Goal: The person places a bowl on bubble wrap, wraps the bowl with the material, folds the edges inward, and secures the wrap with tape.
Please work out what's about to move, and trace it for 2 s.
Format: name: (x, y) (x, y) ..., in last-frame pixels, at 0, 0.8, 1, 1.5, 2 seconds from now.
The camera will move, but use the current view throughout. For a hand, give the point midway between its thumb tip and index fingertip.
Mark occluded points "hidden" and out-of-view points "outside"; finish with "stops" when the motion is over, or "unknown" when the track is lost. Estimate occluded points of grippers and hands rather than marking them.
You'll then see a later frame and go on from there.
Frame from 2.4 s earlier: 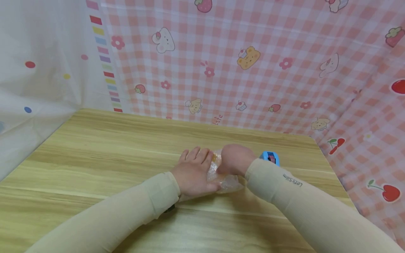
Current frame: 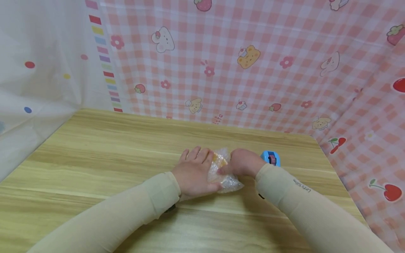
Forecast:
right hand: (223, 168) (223, 165) (226, 165) (230, 168) (233, 169)

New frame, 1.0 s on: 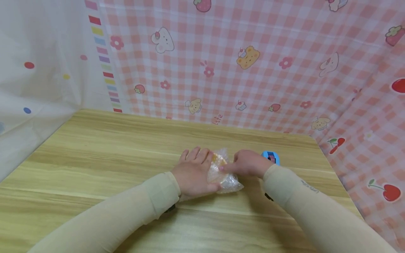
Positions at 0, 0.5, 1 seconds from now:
right hand: (225, 165) (230, 168) (233, 169)

